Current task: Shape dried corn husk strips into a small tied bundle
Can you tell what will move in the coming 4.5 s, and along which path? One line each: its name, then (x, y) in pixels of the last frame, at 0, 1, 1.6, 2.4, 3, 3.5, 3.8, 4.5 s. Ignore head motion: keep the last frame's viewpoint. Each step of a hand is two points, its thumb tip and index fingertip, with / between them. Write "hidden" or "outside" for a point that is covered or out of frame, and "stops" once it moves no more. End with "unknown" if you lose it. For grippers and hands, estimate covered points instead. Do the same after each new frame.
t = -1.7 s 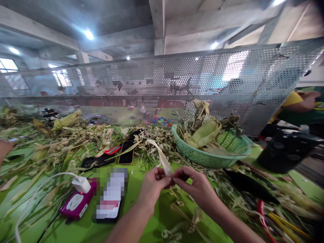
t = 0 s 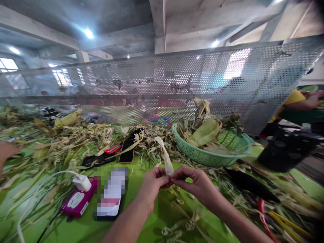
left hand: (174, 176)/(170, 173) (176, 177)/(173, 176) (174, 177)/(171, 177) (172, 175)/(171, 178) (177, 176)/(179, 178) (173, 177)/(175, 179) (174, 176)/(175, 179) (176, 176)/(176, 177)

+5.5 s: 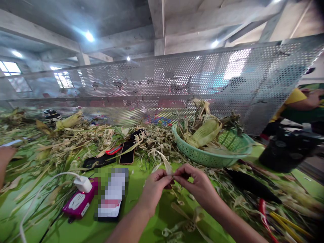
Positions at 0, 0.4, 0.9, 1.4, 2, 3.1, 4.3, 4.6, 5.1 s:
pale corn husk strip: (168, 168) (167, 168) (168, 168) (167, 168) (168, 168) (175, 170) (166, 168) (163, 166) (168, 168)

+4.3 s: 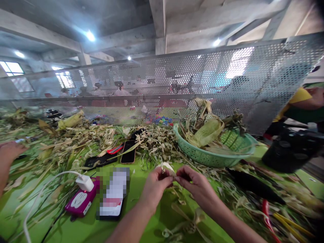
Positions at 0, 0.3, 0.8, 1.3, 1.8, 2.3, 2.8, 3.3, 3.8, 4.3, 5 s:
pale corn husk strip: (168, 167) (164, 166) (170, 168) (172, 169) (176, 169) (177, 173) (177, 174) (179, 173) (181, 177) (172, 167) (165, 164)
scissors with red and yellow handles: (271, 217) (271, 217) (271, 217) (271, 217) (271, 217) (271, 217) (271, 217) (271, 217) (271, 217) (271, 217) outside
left hand: (178, 177)/(173, 177) (176, 176)/(170, 177) (174, 175)/(170, 178) (175, 176)/(173, 178) (176, 175)/(173, 176) (176, 174)/(174, 177) (176, 173)/(173, 177) (176, 173)/(173, 175) (175, 174)/(173, 178) (166, 168)/(165, 172) (161, 167)/(160, 169)
right hand: (176, 177)/(178, 180) (176, 178)/(175, 178) (176, 175)/(176, 177) (175, 176)/(177, 176) (175, 174)/(179, 177) (175, 178)/(178, 182) (174, 177)/(176, 181) (175, 176)/(178, 179) (176, 176)/(179, 183) (195, 158)/(199, 169) (298, 234)/(298, 231)

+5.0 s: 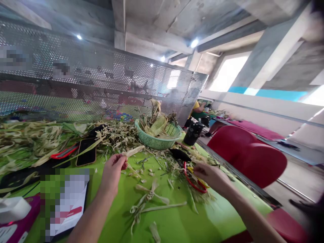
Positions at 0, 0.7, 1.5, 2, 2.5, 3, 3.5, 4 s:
pale corn husk strip: (132, 153) (133, 154) (130, 149) (132, 149) (133, 149) (126, 156) (131, 163) (138, 159)
scissors with red and yellow handles: (193, 178) (200, 170) (170, 173) (152, 172) (150, 171) (152, 170) (171, 165) (180, 163)
left hand: (128, 156)/(126, 158) (129, 156)/(127, 159) (126, 154)/(126, 156) (128, 154)/(128, 157) (128, 153)/(129, 157) (129, 155)/(129, 157) (132, 156)/(131, 159) (139, 159)/(139, 161)
right hand: (195, 171)/(195, 171) (198, 175)/(192, 161) (170, 181)/(164, 163) (144, 175)/(144, 167) (143, 172)/(141, 166) (144, 173)/(144, 168) (173, 164)/(167, 158) (143, 159)/(140, 156)

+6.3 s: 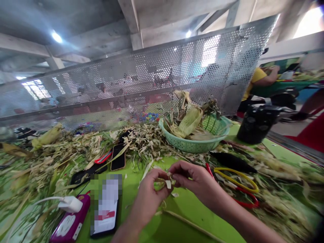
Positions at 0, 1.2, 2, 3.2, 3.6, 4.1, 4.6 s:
pale corn husk strip: (169, 181) (169, 175) (167, 176) (170, 174) (172, 173) (172, 175) hidden
knotted corn husk bundle: (166, 188) (166, 183) (165, 184) (166, 183) (167, 182) (166, 181) (171, 172)
left hand: (174, 186)/(171, 179) (174, 180)/(171, 178) (169, 179)/(168, 178) stops
right hand: (172, 176)/(170, 175) (172, 179)/(171, 180) (169, 180)/(171, 179) (169, 175)/(171, 178) (171, 174)/(172, 179) (169, 176)/(171, 180) (181, 163)/(184, 166)

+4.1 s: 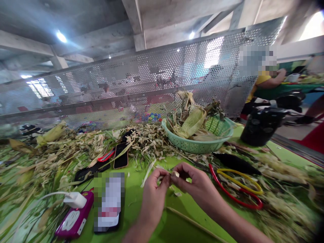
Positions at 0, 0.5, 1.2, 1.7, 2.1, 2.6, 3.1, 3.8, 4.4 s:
knotted corn husk bundle: (170, 180) (175, 171) (172, 181) (172, 178) (170, 175) (162, 169) (162, 174) (175, 181) (174, 181)
left hand: (171, 174)/(171, 178) (172, 176)/(170, 174) (177, 183)/(177, 180) (176, 180)/(177, 182) (171, 173)/(172, 175) (160, 167)/(160, 167) (160, 172)/(159, 172) (176, 180)/(179, 186) (178, 183)/(175, 190)
right hand: (173, 175)/(175, 179) (185, 162)/(188, 166) (177, 179)/(175, 181) (175, 175)/(177, 180) (176, 173)/(174, 172) (162, 182)/(165, 177) (168, 183)/(162, 186) (175, 171)/(180, 179) (187, 162)/(187, 172)

